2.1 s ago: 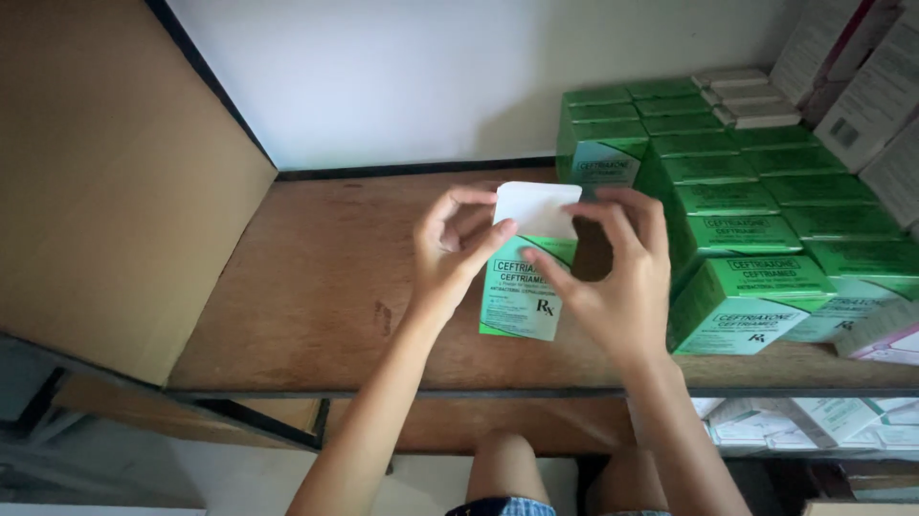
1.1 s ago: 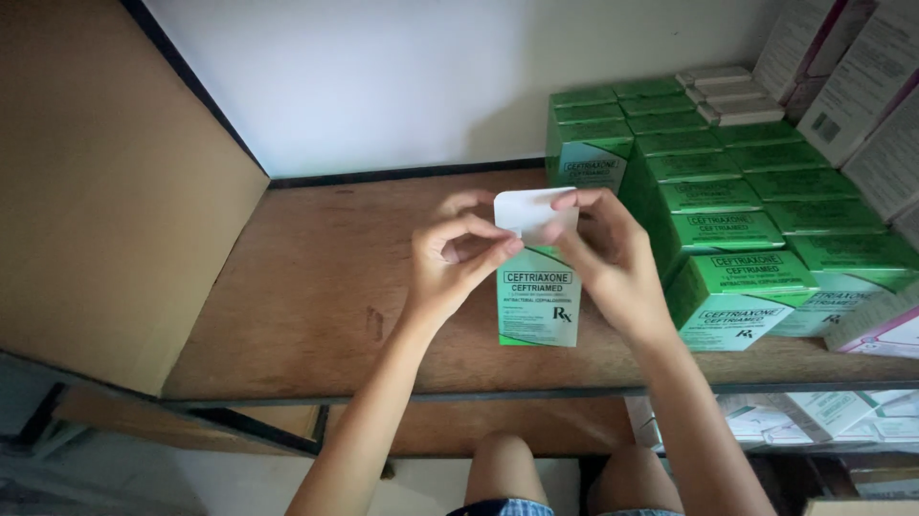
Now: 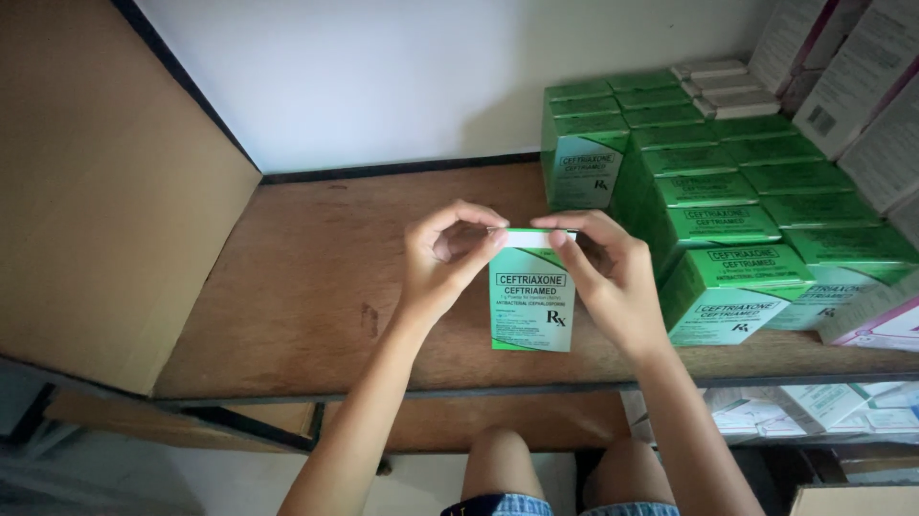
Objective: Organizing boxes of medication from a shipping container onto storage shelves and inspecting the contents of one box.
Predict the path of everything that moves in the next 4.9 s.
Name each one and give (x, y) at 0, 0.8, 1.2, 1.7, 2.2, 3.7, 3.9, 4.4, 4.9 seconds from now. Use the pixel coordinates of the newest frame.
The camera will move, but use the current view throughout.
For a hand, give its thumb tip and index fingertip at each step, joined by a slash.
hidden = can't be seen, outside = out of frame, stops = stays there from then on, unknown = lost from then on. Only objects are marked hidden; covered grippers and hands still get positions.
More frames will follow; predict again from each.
green Ceftriaxone box: (531, 292) (531, 301) (537, 301) (543, 303) (563, 289) (590, 176) stops
left hand: (502, 236)/(500, 228) (522, 267)/(501, 248) (521, 261)/(498, 266) (525, 313)/(510, 262) (552, 341)/(507, 269) (582, 201)/(548, 169) (585, 199)/(549, 167) (570, 200)/(547, 169) (503, 200)/(493, 189)
right hand: (553, 239)/(540, 225) (552, 258)/(542, 240) (543, 271)/(541, 249) (562, 308)/(572, 260) (579, 336)/(617, 277) (560, 261)/(595, 206) (556, 267)/(598, 200) (557, 252)/(599, 201) (556, 233)/(578, 206)

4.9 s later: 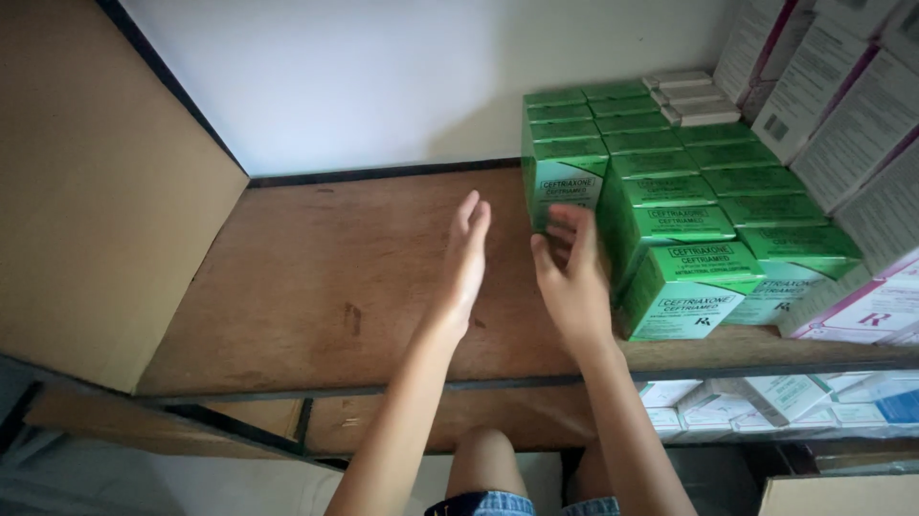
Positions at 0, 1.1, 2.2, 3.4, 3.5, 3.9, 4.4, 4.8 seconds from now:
left hand: (483, 205)/(472, 195) (452, 228)/(489, 183) outside outside outside outside outside outside
right hand: (535, 239)/(556, 212) (730, 224)/(739, 187) outside outside outside outside outside outside

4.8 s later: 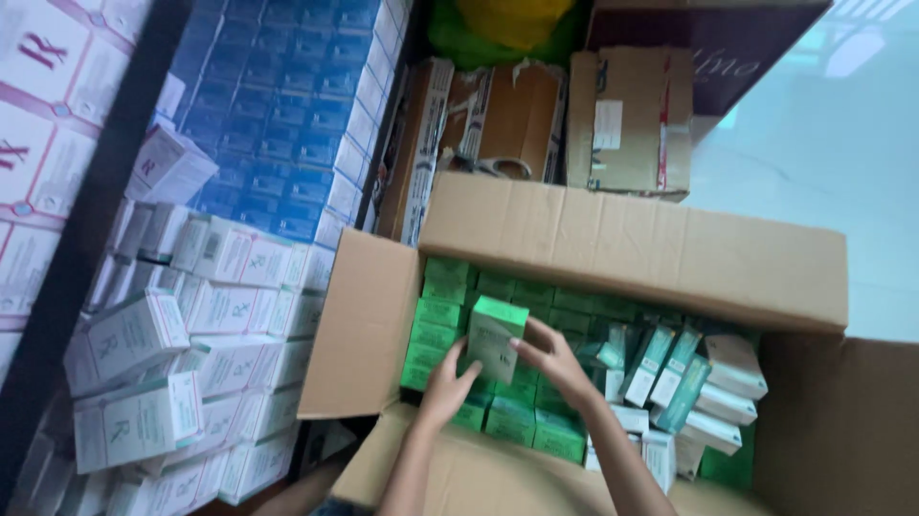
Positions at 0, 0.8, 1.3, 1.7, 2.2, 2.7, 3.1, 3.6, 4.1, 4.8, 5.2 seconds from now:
green Ceftriaxone box: (495, 340) (468, 300) (340, 311) (156, 387) outside outside outside outside outside outside outside
left hand: (479, 365)/(467, 335) (447, 330)/(443, 311) (323, 355)/(329, 320) (167, 428)/(196, 368) outside outside outside outside outside outside outside
right hand: (513, 343)/(509, 319) (490, 324)/(493, 284) (389, 327)/(388, 283) (226, 409)/(242, 312) outside/(55, 439) outside outside outside outside outside outside

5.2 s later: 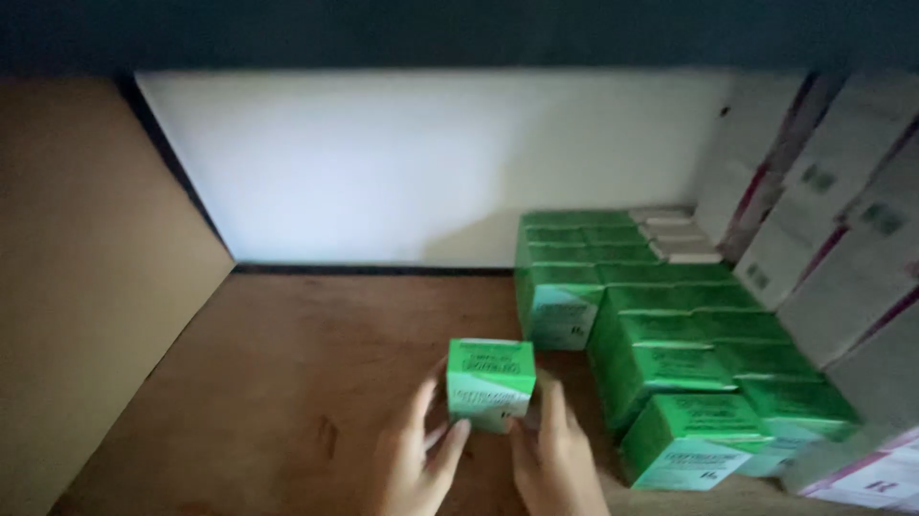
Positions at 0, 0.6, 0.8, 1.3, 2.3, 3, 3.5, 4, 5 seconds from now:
green Ceftriaxone box: (490, 384) (473, 404) (481, 391) (482, 403) (483, 434) (475, 436) (487, 436) (493, 433) (489, 444)
left hand: (464, 424)/(438, 367) (452, 421)/(422, 394) (484, 451)/(450, 398) (482, 441)/(438, 377) (508, 459)/(440, 380) (507, 460)/(445, 388) (511, 458)/(442, 385) (519, 453)/(446, 386) (487, 437)/(466, 405)
right hand: (514, 422)/(533, 368) (502, 423)/(516, 350) (496, 419)/(522, 359) (530, 391)/(520, 369) (498, 440)/(480, 400) (528, 448)/(485, 389) (471, 435)/(462, 374) (479, 423)/(462, 379) (526, 417)/(502, 409)

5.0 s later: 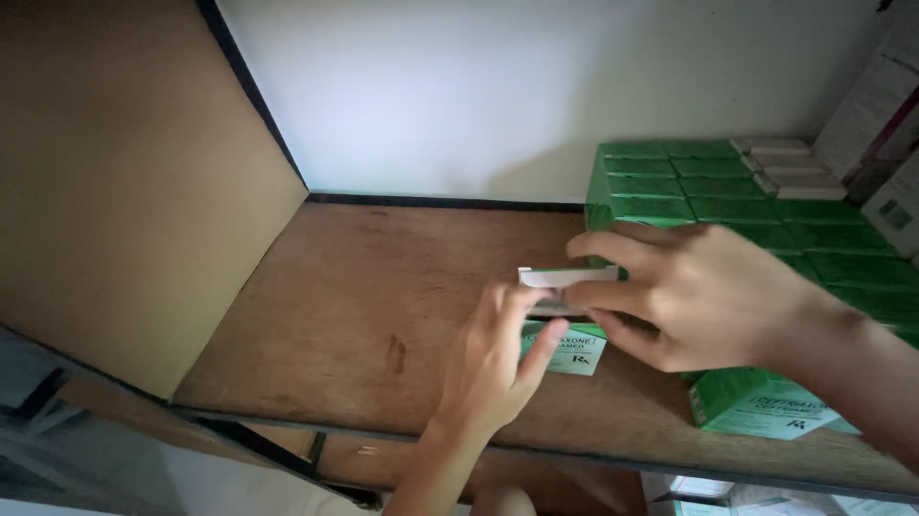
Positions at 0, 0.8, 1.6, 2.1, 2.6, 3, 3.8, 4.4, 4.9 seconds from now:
green Ceftriaxone box: (564, 330) (550, 356) (535, 328) (542, 341) (540, 345) (536, 356) (447, 348) (460, 328) (483, 343)
white plastic tray with vial and ampoule: hidden hidden hidden hidden (563, 276) (568, 269) (568, 265) (577, 319) (592, 331)
left hand: (563, 322)/(543, 291) (518, 297)/(519, 287) (512, 241)/(502, 243) (549, 301)/(528, 259) (549, 310)/(523, 267) (549, 316)/(515, 271) (458, 307)/(455, 277) (449, 277)/(458, 262) (477, 290)/(482, 261)
right hand: (607, 307)/(580, 298) (588, 320)/(580, 308) (558, 272)/(555, 271) (563, 292)/(567, 292) (568, 262)/(573, 268) (579, 223)/(585, 232) (584, 235)/(587, 232) (587, 277)/(587, 285) (547, 272)/(535, 255)

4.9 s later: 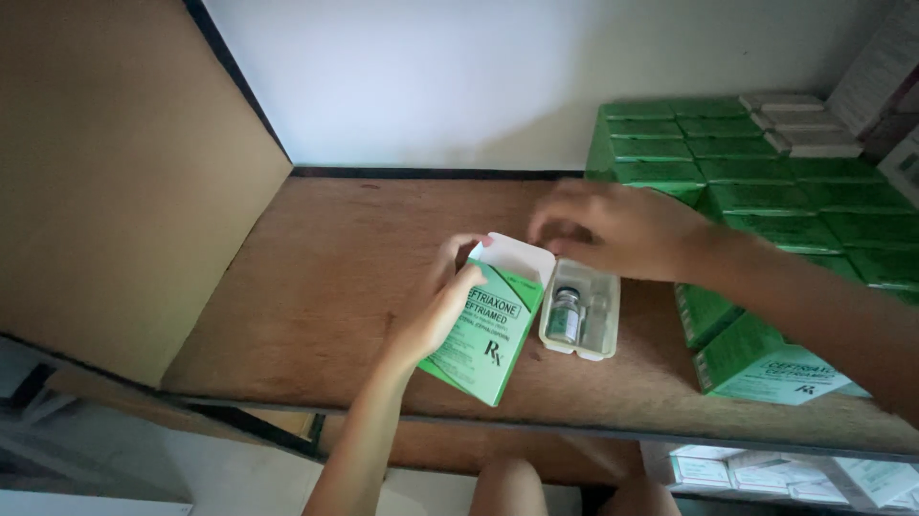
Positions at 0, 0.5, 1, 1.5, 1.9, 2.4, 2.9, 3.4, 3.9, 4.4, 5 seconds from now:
green Ceftriaxone box: (485, 327) (486, 342) (487, 346) (496, 335) (506, 351) (503, 358) (508, 353) (510, 273) (516, 279) (517, 281) (494, 259)
left hand: (478, 273)/(484, 243) (486, 291)/(500, 247) (487, 293)/(494, 247) (496, 256)/(489, 247) (490, 269)/(503, 249) (487, 264)/(511, 236) (500, 258)/(513, 256) (525, 338)/(483, 232) (525, 338)/(497, 239) (528, 341)/(496, 240) (508, 306)/(464, 233)
right hand: (550, 255)/(538, 237) (518, 304)/(502, 300) (528, 325)/(542, 314) (545, 289)/(557, 272) (556, 284)/(549, 277) (535, 339)/(538, 335) (540, 335)/(559, 330) (547, 280)/(523, 273) (577, 296)/(565, 279) (571, 282)/(553, 241) (591, 248)/(606, 224)

